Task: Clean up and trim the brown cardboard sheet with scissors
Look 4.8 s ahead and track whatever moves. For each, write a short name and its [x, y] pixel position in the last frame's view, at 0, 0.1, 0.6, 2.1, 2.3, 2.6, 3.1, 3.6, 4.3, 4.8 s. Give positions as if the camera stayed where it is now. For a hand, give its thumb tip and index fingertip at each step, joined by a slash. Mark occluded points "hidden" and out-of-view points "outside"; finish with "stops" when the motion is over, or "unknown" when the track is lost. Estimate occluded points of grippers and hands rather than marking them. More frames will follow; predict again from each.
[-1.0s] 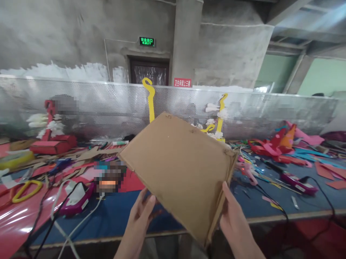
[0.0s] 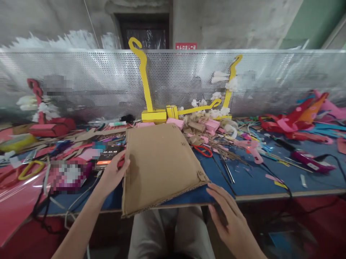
brown cardboard sheet: [159, 164] [160, 165] [158, 165] [170, 174] [170, 174] [170, 174] [170, 174] [172, 176] [171, 177] [176, 178]
left hand: [130, 160]/[127, 151] [131, 166]/[130, 156] [126, 166]/[115, 152] [139, 187]/[136, 174] [130, 188]/[129, 178] [136, 189]/[136, 173] [137, 192]/[135, 171] [143, 197]/[136, 170] [172, 220]/[169, 191] [183, 209]/[180, 186]
right hand: [213, 207]/[208, 191] [200, 206]/[193, 189] [166, 201]/[159, 178] unknown

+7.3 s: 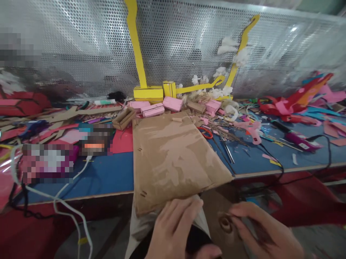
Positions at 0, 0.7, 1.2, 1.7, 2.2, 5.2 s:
long brown paper strip: hidden [206, 223] [208, 229] [200, 231] [186, 220] hidden
left hand: [212, 238]/[202, 202] [203, 218]/[204, 219] [200, 243]/[195, 213] [189, 233]/[191, 233] [185, 226]/[180, 206] unknown

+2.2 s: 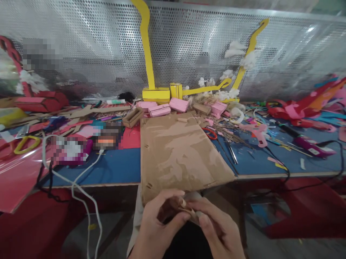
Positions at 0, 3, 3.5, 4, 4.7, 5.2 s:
small curled brown paper scrap: [183, 119] [183, 119] [183, 119] [182, 119] [201, 96] [221, 72]
right hand: [198, 218]/[189, 210] [203, 172]/[193, 163] [210, 137]/[206, 137] [180, 121]/[180, 118] unknown

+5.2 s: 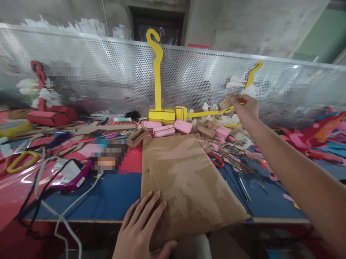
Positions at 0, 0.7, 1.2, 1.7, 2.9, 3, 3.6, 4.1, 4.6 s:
slim metal scissors: [243, 187] [243, 187] [243, 187] [243, 187] [233, 178] [232, 177] [216, 183] [203, 178] [203, 179]
right hand: [232, 96]/[232, 99] [210, 153]/[205, 149] [198, 224]/[188, 189] [190, 214]/[184, 183] unknown

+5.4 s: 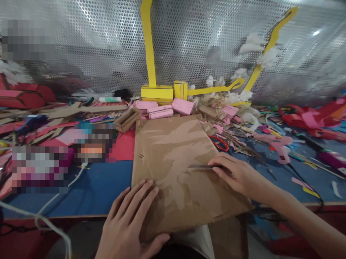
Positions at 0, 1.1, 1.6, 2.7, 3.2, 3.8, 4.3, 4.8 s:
slim metal scissors: [208, 167] [249, 161] stops
left hand: [160, 228]/[157, 191] [164, 196]/[171, 197] [162, 188]/[159, 193] [128, 179]/[130, 194] [145, 192]/[141, 195] [152, 204]/[150, 209] [130, 183]/[131, 186] [162, 161]/[160, 166]
right hand: [216, 169]/[210, 167] [232, 179]/[222, 167] [231, 179]/[221, 169] [230, 180]/[221, 169] [230, 181]/[221, 170] [230, 182]/[221, 169] [229, 181]/[221, 170] [214, 186]/[201, 180]

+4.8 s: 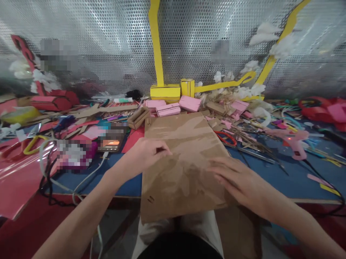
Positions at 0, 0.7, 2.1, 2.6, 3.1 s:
left hand: [170, 152]/[168, 156] [176, 137]/[171, 143] [175, 143]/[174, 146] stops
right hand: [218, 176]/[206, 171] [196, 172]/[185, 174] [180, 180]/[178, 183] [179, 181]/[180, 183] [176, 183]/[180, 182]

